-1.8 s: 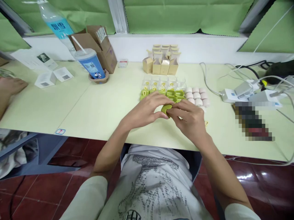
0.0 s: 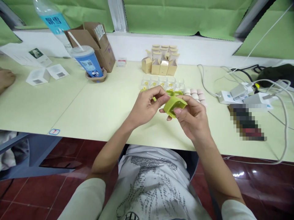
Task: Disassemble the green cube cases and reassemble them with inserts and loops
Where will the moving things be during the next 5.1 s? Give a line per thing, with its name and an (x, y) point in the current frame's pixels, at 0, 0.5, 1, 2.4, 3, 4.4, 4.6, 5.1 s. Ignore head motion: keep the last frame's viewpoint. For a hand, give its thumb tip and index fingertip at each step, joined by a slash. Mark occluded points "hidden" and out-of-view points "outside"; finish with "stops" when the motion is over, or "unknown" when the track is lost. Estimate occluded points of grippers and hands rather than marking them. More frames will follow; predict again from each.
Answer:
green cube case shell: (174, 107) hidden (198, 119) (158, 98) (169, 96) stops
green cube case shell: (171, 99) (171, 99) (171, 99) hidden (169, 100) (160, 124) stops
green cube case shell: (170, 93) (170, 93) (170, 93) hidden (170, 93) (158, 112) stops
yellow loop insert: hidden (177, 105) (189, 112) (161, 92) (164, 93) stops
left hand: (177, 95)/(164, 104) (184, 98)/(169, 106) (170, 90)/(157, 98) (149, 100)/(145, 96) (142, 90)/(141, 88) (132, 108)/(115, 94) (137, 112)/(120, 95) (154, 120)/(150, 115)
right hand: (171, 109)/(173, 100) (174, 109)/(179, 104) (185, 109)/(189, 108) (161, 101)/(158, 101) (172, 98)/(167, 88) (197, 127)/(193, 129) (195, 127)/(191, 129) (181, 119)/(175, 120)

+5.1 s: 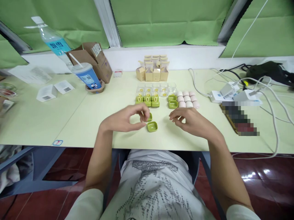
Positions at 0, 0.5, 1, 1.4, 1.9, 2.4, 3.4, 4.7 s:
green cube case shell: (152, 126) (155, 127) (157, 117) (158, 115) (157, 115) (161, 113) (161, 112) (169, 97)
yellow loop insert: (182, 123) (178, 120) (172, 116) (164, 111) hidden hidden hidden (169, 99)
left hand: (147, 124)/(143, 119) (153, 132)/(154, 126) (155, 122)/(162, 114) (156, 119)/(163, 107) (161, 124)/(163, 107) (165, 121)/(163, 104) (165, 121)/(163, 105) (142, 102)/(142, 101)
right hand: (174, 121)/(169, 122) (177, 118)/(187, 120) (170, 115)/(173, 114) (165, 112)/(165, 113) (159, 116)/(156, 120) (161, 114)/(157, 117) (158, 112)/(167, 110) (169, 100)/(167, 94)

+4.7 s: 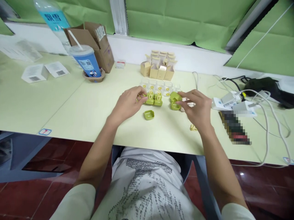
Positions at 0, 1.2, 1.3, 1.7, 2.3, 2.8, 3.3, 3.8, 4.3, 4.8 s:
green cube case shell: (175, 97) (166, 97) stops
green cube case shell: (149, 114) (149, 114) (149, 114) (149, 114) (150, 113) (158, 119) (159, 119) (158, 118) (160, 116) (162, 113)
yellow loop insert: (175, 99) (167, 93) stops
yellow loop insert: hidden hidden hidden hidden (193, 126) (181, 120) (159, 119) hidden hidden hidden
left hand: (146, 98)/(146, 97) (143, 107)/(140, 97) (144, 108)/(140, 96) (143, 107)/(139, 95) (153, 117)/(152, 112) (155, 127)/(155, 124) (157, 124)/(162, 113) (157, 124)/(160, 109) (162, 124)/(158, 106) (167, 123)/(161, 105)
right hand: (175, 100)/(174, 94) (166, 102)/(165, 102) (165, 102)/(165, 102) (169, 100)/(167, 102) (192, 129)/(191, 127) (183, 120)/(177, 118) (163, 120)/(159, 121) (160, 116)/(158, 121) (160, 115)/(156, 119) (162, 113)/(159, 114)

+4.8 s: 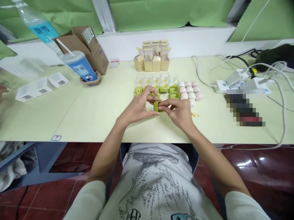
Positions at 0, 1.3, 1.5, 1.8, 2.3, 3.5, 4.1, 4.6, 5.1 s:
green cube case shell: (158, 106) (164, 105) (165, 105) (168, 104) (166, 101) (172, 88) (164, 96) stops
yellow loop insert: hidden hidden (162, 103) (164, 102) (161, 99) hidden hidden hidden (164, 91)
left hand: (164, 115)/(156, 98) (168, 100)/(160, 106) (167, 98)/(160, 106) (168, 97)/(160, 104) (165, 96)/(157, 103) (138, 92)/(134, 89) (139, 95)/(139, 94) (140, 95)/(138, 95) (150, 100)/(145, 95)
right hand: (159, 106)/(156, 108) (162, 105)/(165, 99) (164, 105)/(165, 98) (164, 104)/(165, 97) (161, 103)/(160, 95) (168, 84)/(167, 79) (163, 95)/(161, 95) (163, 95)/(161, 93) (176, 94)/(172, 85)

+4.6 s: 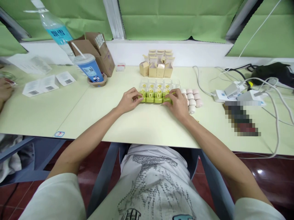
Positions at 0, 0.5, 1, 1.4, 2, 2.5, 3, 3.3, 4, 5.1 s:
green cube case shell: hidden (175, 95) (180, 87) (143, 115) (145, 111) (145, 103) (151, 93) (149, 93) (149, 93) (160, 111)
green cube case shell: hidden (174, 102) (179, 97) (151, 119) (154, 117) stops
yellow loop insert: hidden hidden hidden hidden (193, 120) (188, 119) (184, 115) (180, 112) (173, 106) hidden
left hand: (144, 98)/(142, 98) (153, 103)/(149, 98) (148, 98)/(147, 95) (143, 103)/(143, 101) (145, 114)/(149, 108) (149, 108)/(153, 100) (155, 103)/(152, 87) (152, 104)/(148, 84) (155, 104)/(151, 79) (161, 121)/(167, 106)
right hand: (165, 99)/(164, 98) (178, 99)/(174, 91) (181, 92)/(179, 85) (151, 114)/(149, 120) (195, 123)/(193, 122) (191, 118)/(188, 120) (173, 106)/(176, 109) (171, 107)/(172, 108) (170, 110)/(171, 105) (164, 111)/(161, 112)

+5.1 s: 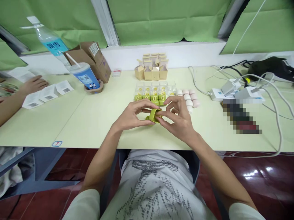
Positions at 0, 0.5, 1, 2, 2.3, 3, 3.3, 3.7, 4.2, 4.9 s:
green cube case shell: (155, 115) (157, 115) (157, 109) (157, 108) (159, 109) (161, 107) stops
yellow loop insert: hidden (158, 115) (159, 109) (159, 109) (161, 110) (156, 106) (156, 105) (162, 106) stops
left hand: (157, 125)/(160, 110) (159, 126)/(159, 107) (160, 121)/(159, 103) (161, 119)/(161, 103) (163, 119)/(161, 103) (161, 107)/(155, 110) (159, 105)/(154, 108) (161, 111)/(158, 107) (153, 110)/(156, 109) (155, 111)/(158, 109)
right hand: (159, 114)/(156, 116) (159, 117)/(157, 112) (159, 115)/(160, 107) (161, 114)/(160, 102) (158, 123)/(156, 101) (157, 118)/(159, 101) (158, 117)/(160, 100) (158, 116)/(159, 100) (156, 119)/(156, 103) (157, 120)/(158, 101)

